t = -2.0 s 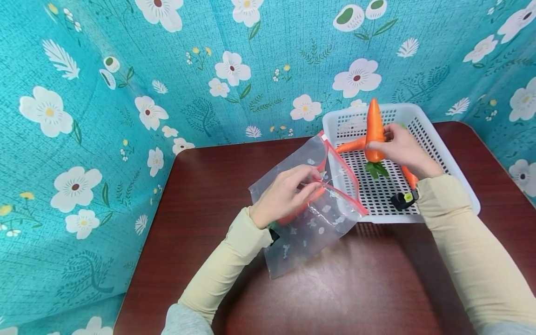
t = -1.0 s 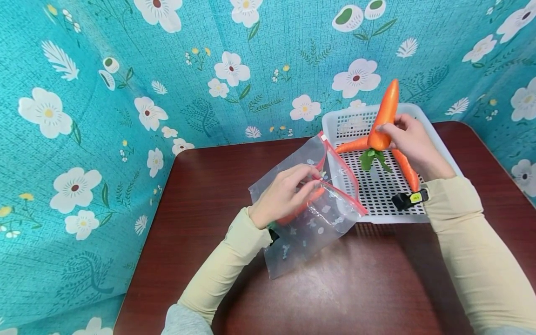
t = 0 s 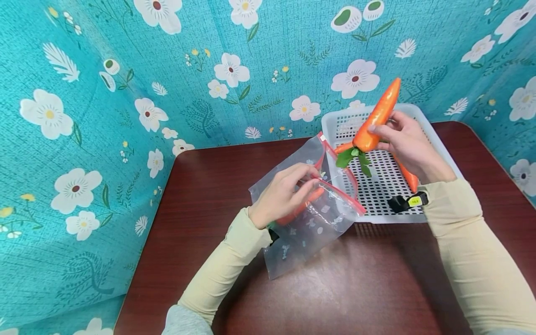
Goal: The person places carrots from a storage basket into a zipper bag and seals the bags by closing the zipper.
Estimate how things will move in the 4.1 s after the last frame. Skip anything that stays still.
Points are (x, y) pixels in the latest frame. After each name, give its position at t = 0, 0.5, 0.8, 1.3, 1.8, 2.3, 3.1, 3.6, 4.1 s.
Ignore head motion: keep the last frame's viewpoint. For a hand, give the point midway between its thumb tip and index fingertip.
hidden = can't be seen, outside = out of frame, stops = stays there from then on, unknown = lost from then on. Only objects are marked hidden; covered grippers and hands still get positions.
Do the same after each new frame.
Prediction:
glossy orange carrot with green leaves: (378, 118) (362, 128) (353, 134) (348, 143) (291, 224) stops
right hand: (375, 122) (363, 130) (355, 137) (349, 146) (348, 151) (359, 143) (385, 123) (392, 118) (397, 133)

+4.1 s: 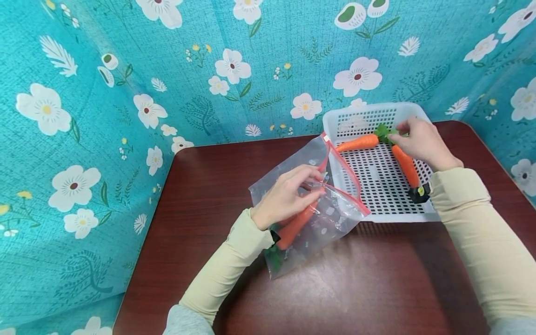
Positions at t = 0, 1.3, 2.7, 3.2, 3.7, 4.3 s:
ridged orange carrot with green leaves: (407, 166) (404, 167) (388, 176) (388, 179) (388, 181) (387, 183)
right hand: (400, 131) (398, 146) (395, 159) (392, 164) stops

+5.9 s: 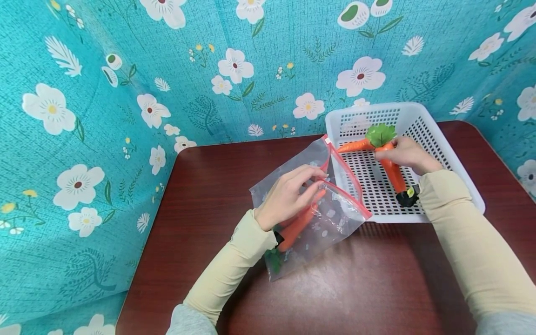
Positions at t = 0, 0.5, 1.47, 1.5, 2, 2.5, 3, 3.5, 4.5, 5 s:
ridged orange carrot with green leaves: (392, 168) (390, 163) (388, 155) (388, 155) (389, 148) (384, 144) (377, 142) (362, 147) (344, 154) (337, 160)
right hand: (387, 152) (386, 144) (388, 133) (388, 132) (391, 124) (390, 119) (386, 117) (374, 128) (357, 140) (349, 144)

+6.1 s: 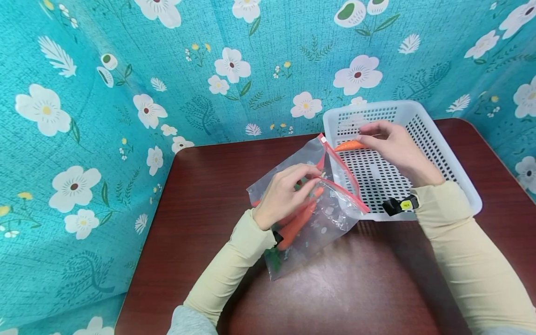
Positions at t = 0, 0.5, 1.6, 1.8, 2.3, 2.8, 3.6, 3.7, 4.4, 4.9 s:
right hand: (363, 133) (376, 129) (376, 131) (373, 133) (367, 140) (365, 142) (360, 143) (359, 142) (359, 144) (360, 147)

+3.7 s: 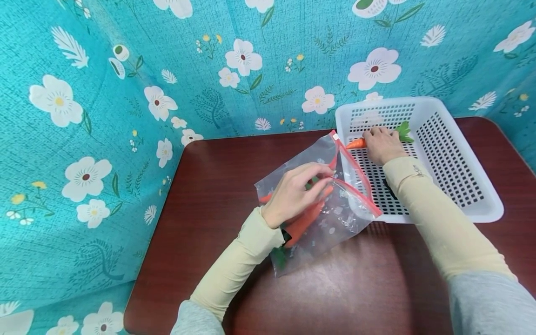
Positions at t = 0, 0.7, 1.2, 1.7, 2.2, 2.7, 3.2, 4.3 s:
halved orange carrot with green leaves: (368, 142) (370, 142) (370, 142) (371, 142) (372, 141) (373, 139) (378, 133) (388, 119)
right hand: (373, 140) (373, 142) (374, 146) (375, 146) (376, 142) (375, 138) (379, 133) (391, 114)

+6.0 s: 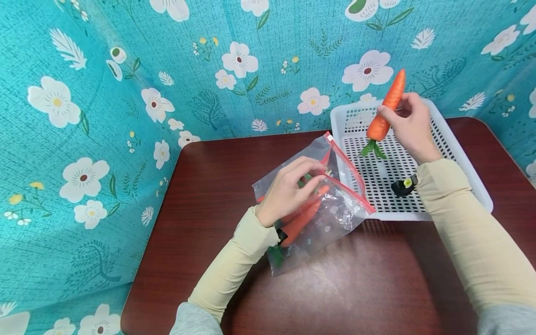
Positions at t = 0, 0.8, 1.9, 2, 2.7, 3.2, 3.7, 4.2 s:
halved orange carrot with green leaves: (387, 108) (396, 98) (381, 112) (377, 116) (356, 141) (350, 155) (346, 167) (319, 197)
right hand: (389, 104) (396, 96) (383, 106) (380, 110) (358, 136) (351, 150) (348, 162) (355, 158)

